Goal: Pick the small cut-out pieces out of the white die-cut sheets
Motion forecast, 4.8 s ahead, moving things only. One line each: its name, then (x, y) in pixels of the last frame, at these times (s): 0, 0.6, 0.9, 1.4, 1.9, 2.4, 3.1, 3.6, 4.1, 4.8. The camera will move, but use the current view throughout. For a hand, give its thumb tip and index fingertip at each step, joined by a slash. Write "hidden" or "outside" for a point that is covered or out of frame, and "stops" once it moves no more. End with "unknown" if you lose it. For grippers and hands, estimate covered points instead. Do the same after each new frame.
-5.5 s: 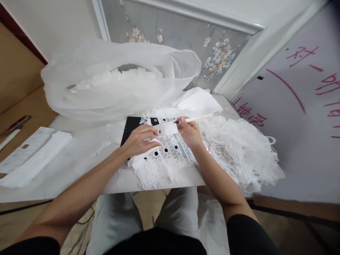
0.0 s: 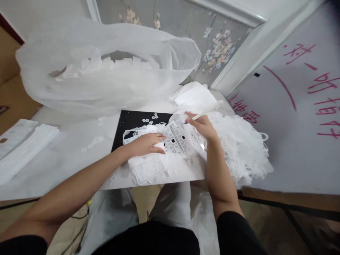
white-handled picking tool: (201, 114) (184, 116) (183, 117) (181, 122) (178, 126) (241, 120) (223, 122) (188, 119) (185, 119) (208, 118)
left hand: (166, 152)/(168, 141) (169, 145)/(158, 145) (178, 133)/(168, 132) unknown
right hand: (187, 118)/(187, 122) (175, 120)/(176, 124) (175, 121)/(174, 123) (175, 123)/(172, 125) (173, 123)/(171, 124) (232, 111)/(228, 110) (200, 113)/(196, 112) (176, 120)/(175, 125) (175, 123)/(174, 126) (196, 124)/(197, 127)

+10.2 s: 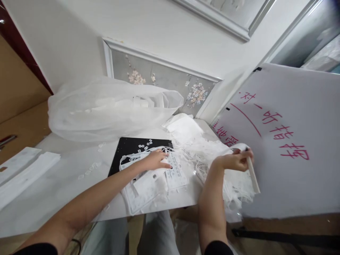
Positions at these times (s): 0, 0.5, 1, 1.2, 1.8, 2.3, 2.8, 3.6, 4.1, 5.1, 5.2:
white-handled picking tool: (252, 172) (180, 141) (179, 141) (180, 141) (189, 137) (184, 143) (184, 144) (188, 139) (189, 139) (191, 139) (193, 141)
stack of white die-cut sheets: (154, 178) (154, 178) (154, 178) (154, 178) (154, 178) (155, 175) (153, 176) (147, 164) (148, 164) (153, 152) (152, 153)
bunch of white cut-out pieces: (146, 180) (155, 162) (153, 164) (154, 162) (113, 142) (103, 172) (96, 172) (103, 165) (102, 165) (106, 162) (100, 166)
left hand: (172, 167)/(165, 164) (172, 155)/(163, 150) (170, 153)/(161, 149) (169, 153)/(159, 150) (125, 109)/(132, 124) (126, 164)/(125, 159) (121, 156)/(117, 152) (118, 140)/(117, 138) (119, 142)/(118, 141) (122, 141)/(119, 135) (122, 146)/(121, 138)
right hand: (252, 154)/(247, 150) (173, 141)/(170, 143) (171, 142)/(169, 144) (172, 142)/(170, 144) (179, 139)/(178, 140) (179, 153)/(179, 155) (178, 152)/(179, 154) (179, 138)/(178, 140) unknown

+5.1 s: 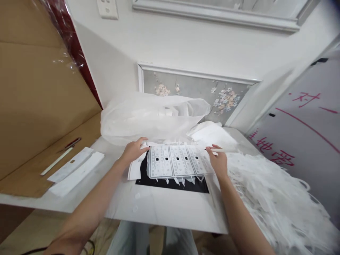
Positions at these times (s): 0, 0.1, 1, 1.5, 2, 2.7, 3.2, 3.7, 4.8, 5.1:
white-handled picking tool: (221, 150) (224, 153) (164, 167) (163, 175) (159, 188) (166, 163) (167, 162) stops
bunch of white cut-out pieces: (136, 165) (131, 168) (127, 181) (127, 184) (127, 182) (131, 178) (134, 178) stops
left hand: (149, 148)/(147, 141) (149, 152)/(148, 145) (139, 186)/(149, 177) (140, 187)/(149, 179) (141, 187)/(149, 179) (146, 175)/(152, 170) (152, 167)/(156, 168) (152, 167)/(155, 170) (149, 169)/(150, 173) (149, 170)/(151, 172)
right hand: (209, 148)/(207, 148) (207, 148)/(206, 148) (153, 174)/(155, 177) (152, 177)/(152, 179) (152, 179)/(153, 180) (156, 165)/(159, 172) (158, 163)/(158, 170) (158, 165)/(159, 172) (155, 164)/(155, 171) (155, 166)/(156, 172)

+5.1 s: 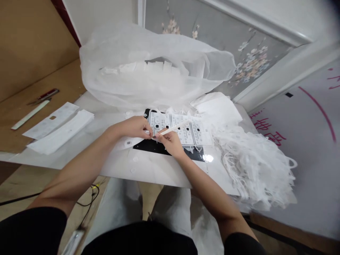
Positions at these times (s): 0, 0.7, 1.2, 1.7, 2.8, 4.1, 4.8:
white-handled picking tool: (171, 129) (166, 134) (160, 147) (165, 135) (171, 130) hidden (191, 126)
bunch of white cut-out pieces: (131, 142) (127, 144) (125, 148) (129, 143) (132, 144) (126, 132) (150, 145)
left hand: (148, 136)/(150, 138) (144, 141)/(147, 142) (141, 145)/(141, 148) (148, 138)/(150, 137) (150, 136)/(151, 139) (139, 134)/(148, 122) (169, 139)/(166, 122)
right hand: (155, 133)/(156, 139) (152, 139)/(151, 142) (150, 144)/(149, 145) (156, 135)/(154, 138) (156, 131)/(158, 141) unknown

